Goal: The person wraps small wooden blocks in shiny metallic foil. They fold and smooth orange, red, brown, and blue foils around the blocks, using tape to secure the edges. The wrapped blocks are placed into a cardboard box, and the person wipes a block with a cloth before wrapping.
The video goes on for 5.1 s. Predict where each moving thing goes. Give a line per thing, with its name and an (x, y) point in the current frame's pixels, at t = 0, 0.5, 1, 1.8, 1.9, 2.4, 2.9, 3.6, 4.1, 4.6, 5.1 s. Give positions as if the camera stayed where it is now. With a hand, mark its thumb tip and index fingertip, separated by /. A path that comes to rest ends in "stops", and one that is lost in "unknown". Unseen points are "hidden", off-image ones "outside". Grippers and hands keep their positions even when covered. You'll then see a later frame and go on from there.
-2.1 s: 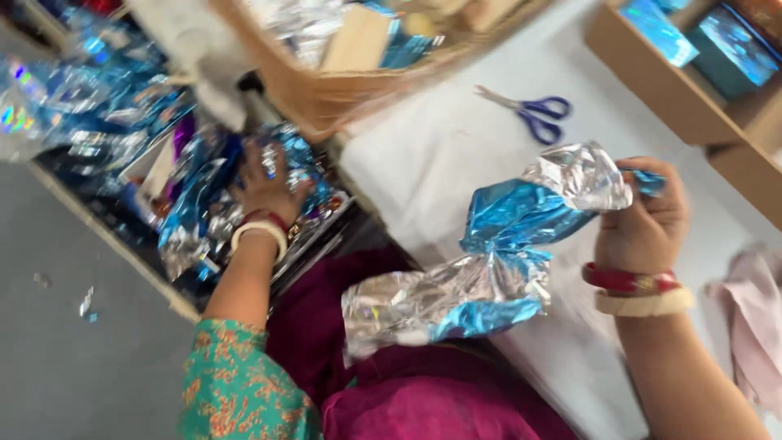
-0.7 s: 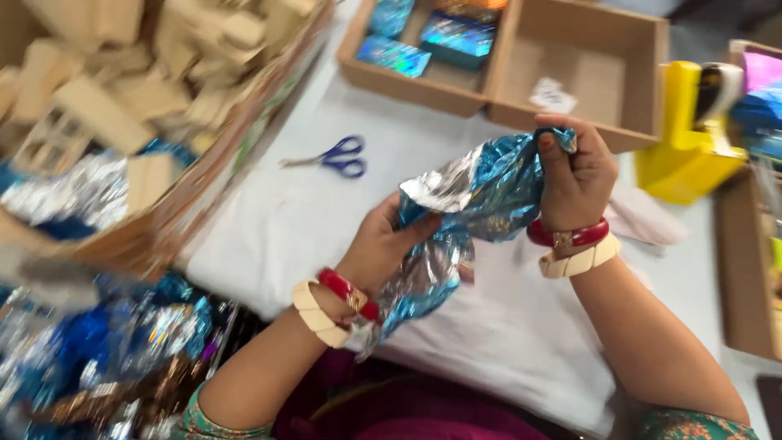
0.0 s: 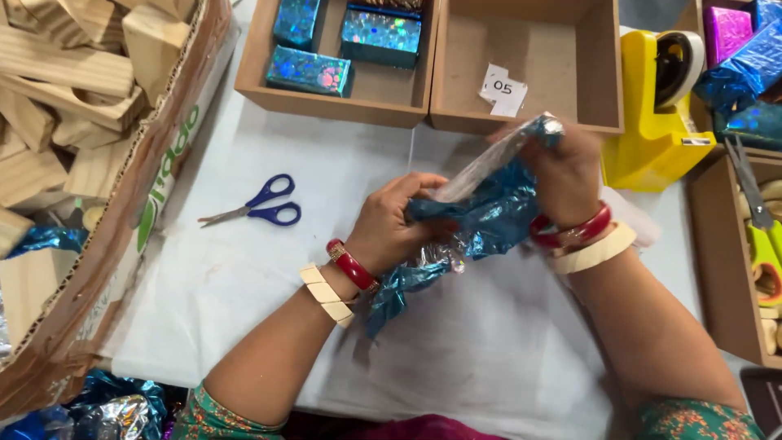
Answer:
blue foil sheet: (489, 202) (566, 164) (532, 190) (502, 208) (501, 209) (514, 198) (524, 170) (451, 146) (446, 146) (420, 195) (419, 213)
crumpled silver and blue foil piece: (409, 279) (415, 251) (412, 232) (400, 229) (394, 222) (352, 280) (355, 244) (368, 245) (346, 230) (330, 239) (332, 265)
left hand: (451, 221)/(442, 186) (450, 228)/(438, 200) (432, 214)/(405, 161) (426, 208)/(424, 203) (410, 202)/(410, 197) (450, 255)/(478, 232) (383, 190)/(374, 193) (400, 184)/(398, 187) (372, 169)/(374, 168) (332, 166)/(338, 156) (349, 197)/(338, 194)
right hand: (518, 134)/(508, 134) (648, 64)/(629, 87) (595, 85)/(588, 110) (555, 112)/(553, 125) (556, 110)/(556, 120) (553, 107)/(553, 124) (565, 104)/(566, 116) (429, 242)/(438, 195) (422, 228)/(423, 233) (444, 248)/(431, 247) (453, 211)/(465, 191)

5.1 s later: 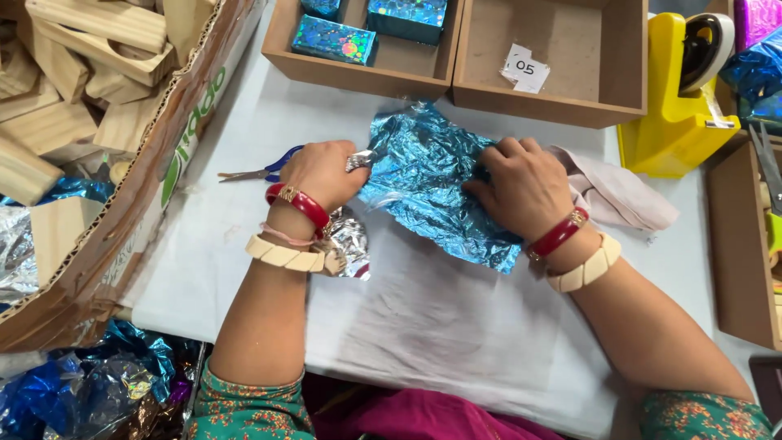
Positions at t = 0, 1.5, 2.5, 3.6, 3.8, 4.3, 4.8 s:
blue foil sheet: (434, 183) (451, 204) (436, 221) (453, 271) (449, 271) (446, 271) (449, 263)
crumpled silver and blue foil piece: (346, 232) (309, 202) (201, 273) stops
left hand: (365, 166)/(354, 163) (390, 157)/(417, 134) (344, 122)/(324, 84) (451, 210)/(460, 174) (449, 203)/(461, 168) (453, 203)/(455, 154) (441, 186)/(441, 139)
right hand: (468, 182)/(481, 163) (503, 172)/(502, 163) (514, 186)/(507, 170) (476, 208)/(470, 192) (468, 211)/(466, 198) (466, 213)/(467, 203) (510, 188)/(511, 185)

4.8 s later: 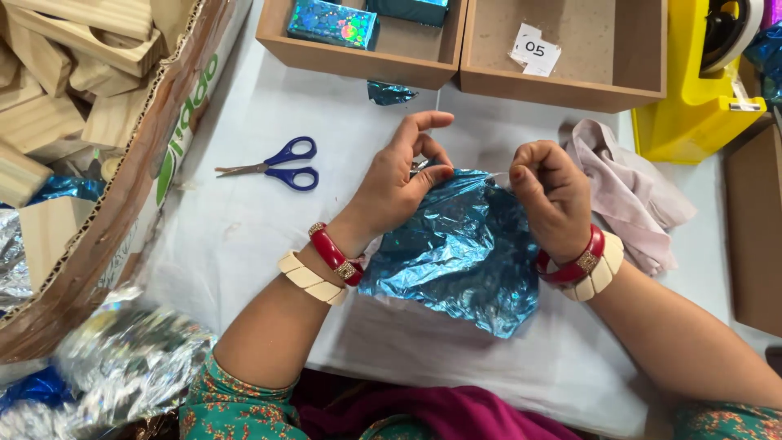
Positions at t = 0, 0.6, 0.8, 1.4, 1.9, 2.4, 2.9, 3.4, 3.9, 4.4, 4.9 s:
blue foil sheet: (455, 251) (462, 212) (451, 208) (447, 209) (439, 212) (451, 222) (457, 223) (472, 182) (471, 180) (473, 195) (473, 198)
left hand: (446, 170)/(446, 119) (422, 155)/(415, 98) (421, 153)/(423, 101) (411, 138)/(405, 90) (412, 154)/(416, 127) (469, 269)/(493, 194) (467, 276)/(494, 191) (452, 242)/(462, 161) (456, 233)/(458, 151) (457, 248)/(463, 159) (458, 251)/(460, 174)
right hand: (519, 171)/(520, 168) (605, 87)/(612, 91) (605, 86)/(637, 49) (523, 161)/(516, 165) (519, 160)/(515, 161) (545, 134)/(539, 131) (532, 156)/(531, 136) (466, 235)/(458, 225) (443, 276)/(440, 264) (622, 102)/(620, 103) (560, 136)/(567, 113)

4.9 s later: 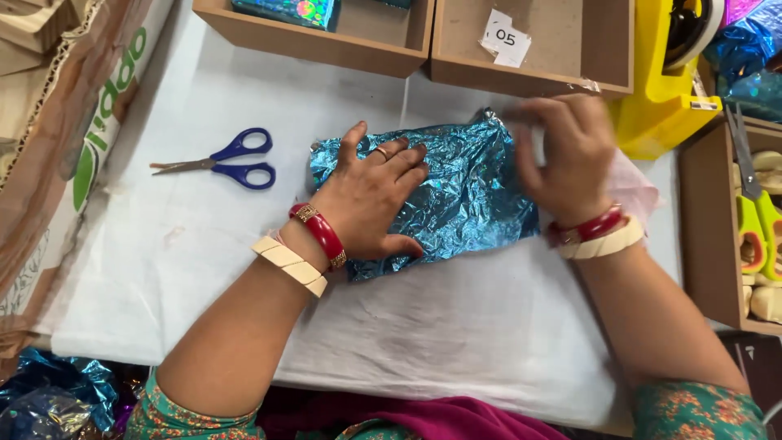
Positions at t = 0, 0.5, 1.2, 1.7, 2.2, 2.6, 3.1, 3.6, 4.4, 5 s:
blue foil sheet: (434, 196) (429, 233) (421, 233) (425, 238) (422, 247) (423, 249) (431, 237) (427, 234) (411, 236) (408, 236)
left hand: (420, 252)/(420, 170) (446, 195)/(441, 133) (438, 180)/(438, 172) (443, 190)/(444, 181) (445, 193)/(447, 187) (453, 203)/(452, 196) (444, 189)/(444, 183) (430, 176)/(431, 172) (443, 188)/(435, 179) (443, 182)/(432, 176)
right hand: (521, 131)/(527, 107) (458, 179)/(458, 153) (471, 190)/(475, 181) (466, 188)/(472, 172) (465, 191)/(466, 184) (474, 197)/(478, 187) (490, 183)/(489, 182) (523, 148)/(522, 136) (476, 174)/(480, 170) (472, 185)/(479, 174)

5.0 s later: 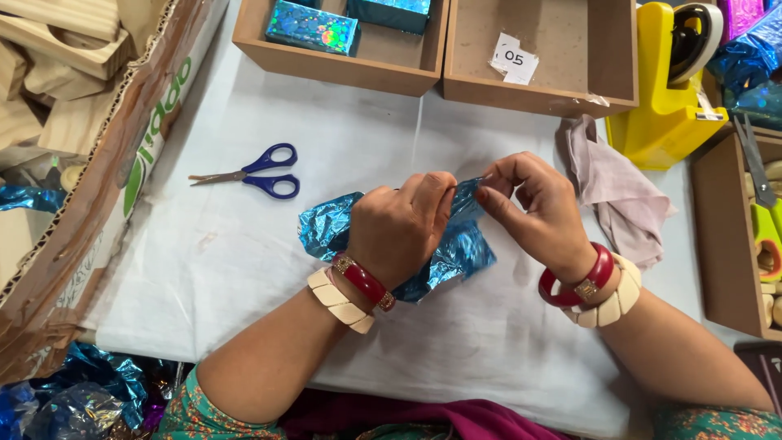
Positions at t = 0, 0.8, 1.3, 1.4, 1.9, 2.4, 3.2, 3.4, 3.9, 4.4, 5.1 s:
blue foil sheet: (422, 242) (425, 216) (401, 207) (402, 208) (407, 210) (407, 201) (442, 206) (440, 206) (449, 218) (434, 183) (441, 181)
left hand: (454, 191)/(444, 185) (466, 210)/(446, 182) (466, 220)/(455, 202) (464, 215)/(454, 205) (443, 207)/(433, 208) (455, 208)/(447, 187) (461, 266)/(461, 184) (462, 269)/(465, 189) (463, 278)/(466, 172) (402, 195)/(369, 109) (399, 219)/(366, 136)
right hand: (482, 194)/(489, 184) (497, 195)/(497, 200) (479, 205)/(475, 207) (479, 207)/(476, 210) (556, 153)/(556, 151) (621, 122)/(610, 106) (624, 102)/(626, 104) (604, 114)/(605, 116) (525, 170)/(518, 147) (463, 204)/(480, 141) (479, 199)/(485, 142)

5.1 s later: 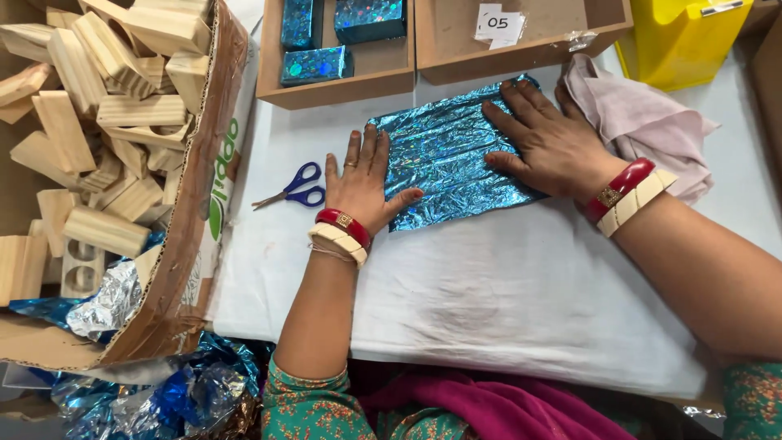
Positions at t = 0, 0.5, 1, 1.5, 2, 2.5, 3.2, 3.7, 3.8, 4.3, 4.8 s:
blue foil sheet: (452, 153) (449, 153) (452, 158) (456, 169) (466, 180) (496, 185) (564, 167) (584, 146) (578, 148) stops
pale pink cloth: (641, 122) (641, 122) (641, 122) (641, 122) (641, 122) (626, 80) (576, 155) (600, 130) (597, 176) stops
plain wooden block: (112, 51) (112, 51) (112, 51) (112, 51) (112, 51) (112, 51) (112, 51) (112, 51) (112, 51) (112, 51) (174, 70)
left hand: (423, 196)/(383, 132) (413, 219)/(387, 137) (395, 184)/(364, 124) (491, 215)/(461, 134) (484, 218)/(447, 134) (501, 228)/(488, 141) (453, 168)/(412, 106) (376, 144)/(368, 124) (322, 146)/(316, 130) (195, 140)/(172, 100) (223, 89)/(152, 78)
right hand: (489, 160)/(488, 105) (489, 160)/(488, 105) (490, 170)/(488, 105) (502, 127)/(474, 91) (477, 197)/(484, 137) (658, 84)/(654, 54) (584, 175)/(577, 140) (573, 181)/(586, 136) (537, 201)/(548, 161) (479, 261)/(465, 239) (491, 247)/(476, 237)

